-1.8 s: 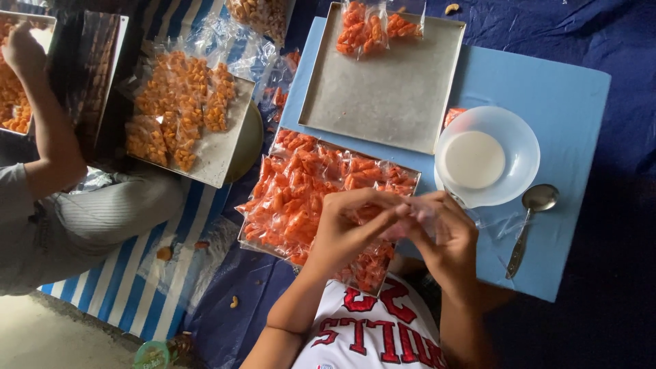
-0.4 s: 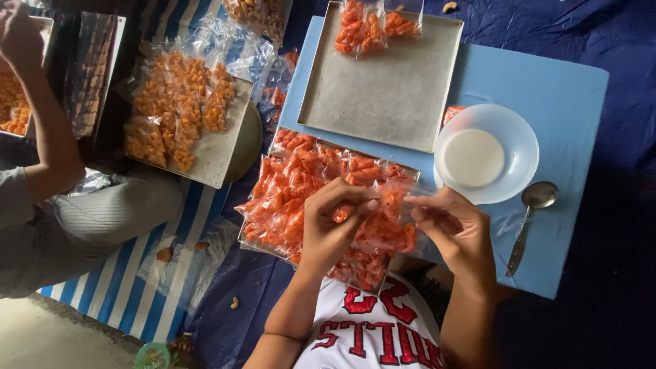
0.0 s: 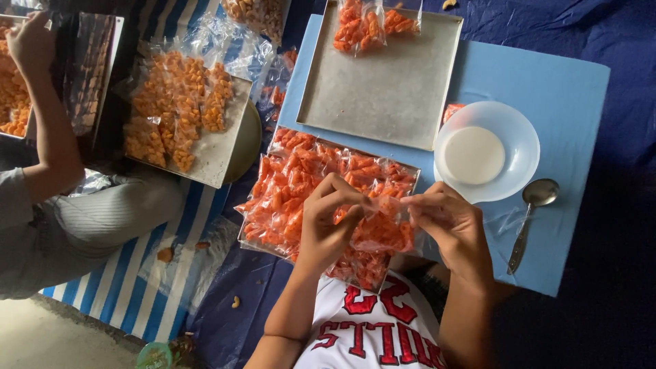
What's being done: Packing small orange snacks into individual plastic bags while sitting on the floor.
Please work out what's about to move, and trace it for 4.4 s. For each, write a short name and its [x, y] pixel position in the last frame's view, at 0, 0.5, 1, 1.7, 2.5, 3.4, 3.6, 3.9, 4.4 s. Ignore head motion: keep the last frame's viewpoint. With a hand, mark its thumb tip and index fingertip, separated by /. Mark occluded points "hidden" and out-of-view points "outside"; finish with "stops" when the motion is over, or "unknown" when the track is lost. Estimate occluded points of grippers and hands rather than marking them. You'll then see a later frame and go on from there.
left hand: [368, 203]/[375, 203] [372, 209]/[378, 190] [367, 200]/[371, 219] [371, 204]/[377, 219] [379, 202]/[378, 200] [394, 215]/[393, 199] [393, 214]/[392, 210] [386, 212]/[392, 209] [396, 218]/[394, 201]
right hand: [412, 208]/[405, 198] [409, 207]/[398, 205] [412, 208]/[406, 208] [412, 202]/[411, 179] [426, 200]/[409, 169] [405, 202]/[409, 198] [404, 205]/[408, 201] [399, 204]/[401, 200] [402, 207]/[406, 203]

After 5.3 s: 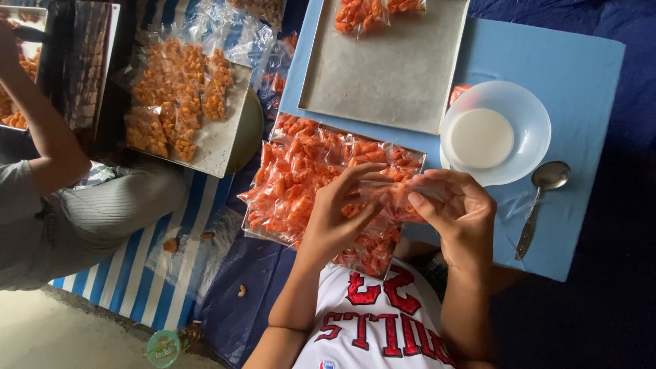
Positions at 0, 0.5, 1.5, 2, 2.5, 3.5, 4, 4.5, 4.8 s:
small clear bag of orange snacks: [402, 199] [395, 190] [400, 179] [402, 175] [404, 181] [390, 199] [359, 189] [307, 181] [310, 199]
left hand: [390, 201]/[387, 162] [392, 205]/[390, 150] [384, 184]/[383, 158] [376, 187]/[389, 154] [387, 181]/[388, 170] [380, 191]/[375, 196] [359, 192]/[357, 165] [296, 188]/[293, 181] [305, 204]/[306, 208]
right hand: [408, 197]/[426, 174] [397, 203]/[429, 165] [442, 179]/[475, 144] [430, 182]/[474, 146] [413, 196]/[451, 149] [400, 189]/[408, 182] [365, 178]/[369, 175] [388, 188]/[384, 145] [423, 171]/[432, 144]

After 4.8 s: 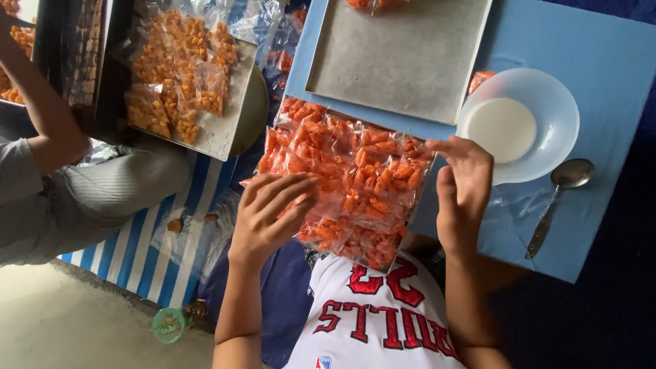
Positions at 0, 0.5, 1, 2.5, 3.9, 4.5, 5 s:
small clear bag of orange snacks: [318, 193] [319, 164] [299, 128] hidden hidden hidden hidden
small clear bag of orange snacks: hidden hidden hidden hidden outside [382, 172] [395, 200]
left hand: [312, 198]/[314, 202] [308, 171]/[308, 179] [286, 139]/[286, 131] [346, 222]/[357, 207] [290, 235]/[294, 223] [358, 210]/[319, 168] [391, 200]/[389, 184]
right hand: [442, 169]/[453, 138] [449, 161]/[458, 142] [459, 166]/[470, 150] [448, 157]/[457, 142] outside [405, 142]/[410, 148] [423, 187]/[415, 192]

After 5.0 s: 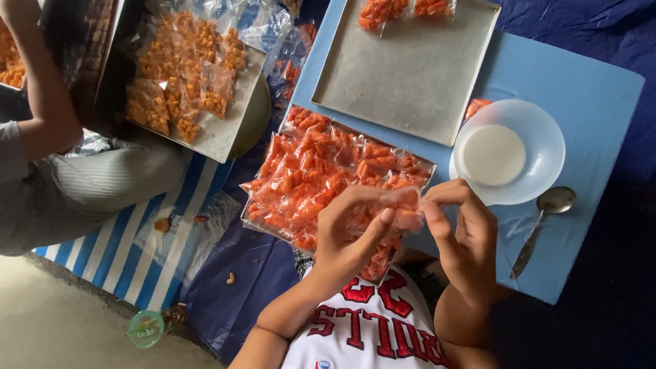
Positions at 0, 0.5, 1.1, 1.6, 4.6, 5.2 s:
small clear bag of orange snacks: [403, 212] [411, 208] [403, 210] [405, 213] [390, 226] [397, 220]
left hand: [399, 212]/[398, 197] [394, 210]/[396, 202] [386, 212]/[397, 208] [388, 216]/[397, 212] [387, 214]/[375, 217] [387, 208]/[381, 207]
right hand: [430, 202]/[419, 206] [405, 210]/[406, 208] [401, 204]/[396, 207] [407, 211]/[404, 209] unknown

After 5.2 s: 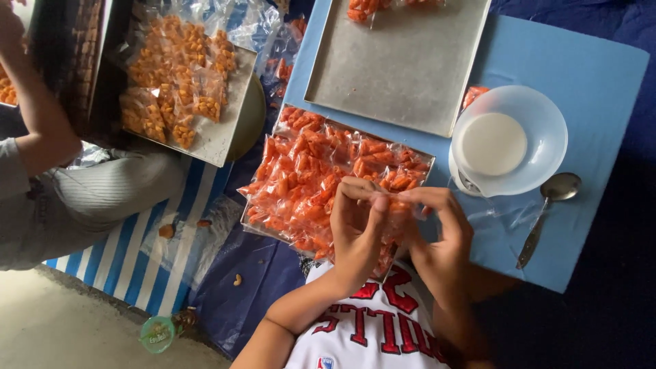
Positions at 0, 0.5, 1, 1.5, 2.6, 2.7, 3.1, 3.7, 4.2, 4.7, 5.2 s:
small clear bag of orange snacks: [396, 211] [400, 209] [404, 214] [400, 218] [401, 224] [400, 223] [402, 219] [401, 211] [397, 215] [406, 219] [412, 224]
left hand: [384, 200]/[379, 200] [398, 209]/[391, 199] [402, 220]/[392, 198] [388, 212]/[387, 202] [373, 215]/[387, 219] [372, 214]/[384, 218] [378, 221]/[393, 216] [387, 212]/[390, 204] [403, 223]/[391, 179] [398, 213]/[402, 211] [399, 214]/[404, 216]
right hand: [393, 208]/[400, 196] [406, 205]/[410, 198] [411, 204]/[414, 197] [414, 205]/[417, 202] [422, 211]/[420, 216] [423, 210]/[421, 217] [425, 208]/[422, 217] [448, 218]/[444, 167] [403, 217]/[413, 205] [418, 211]/[422, 206] [441, 209]/[428, 210]

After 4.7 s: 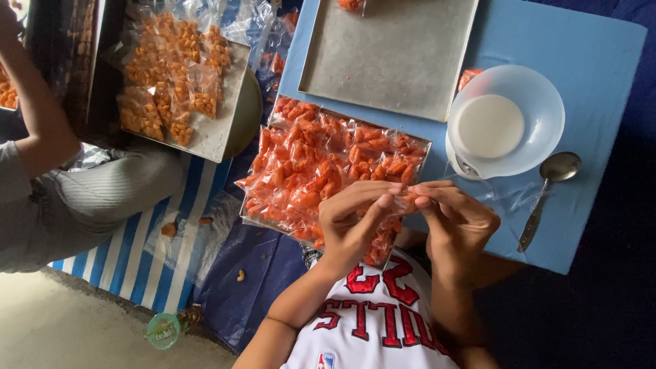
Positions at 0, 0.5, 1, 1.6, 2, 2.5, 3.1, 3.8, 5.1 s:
small clear bag of orange snacks: [402, 202] [408, 207] [377, 207] [391, 123] [328, 107] [281, 108] [281, 107] [276, 109] [276, 108]
left hand: [393, 195]/[397, 194] [395, 197]/[400, 198] [353, 203]/[356, 195] [226, 296]/[231, 236] [157, 293]/[163, 252] [163, 287]/[174, 239] [168, 274]/[179, 229] [168, 260]/[177, 230] [163, 272]/[174, 232]
right hand: [414, 194]/[418, 189] [437, 191]/[425, 194] [400, 228]/[402, 172] [390, 129]/[398, 105] [334, 116]/[328, 94] [297, 113]/[287, 105] [299, 108]/[282, 102] [301, 106]/[267, 109] unknown

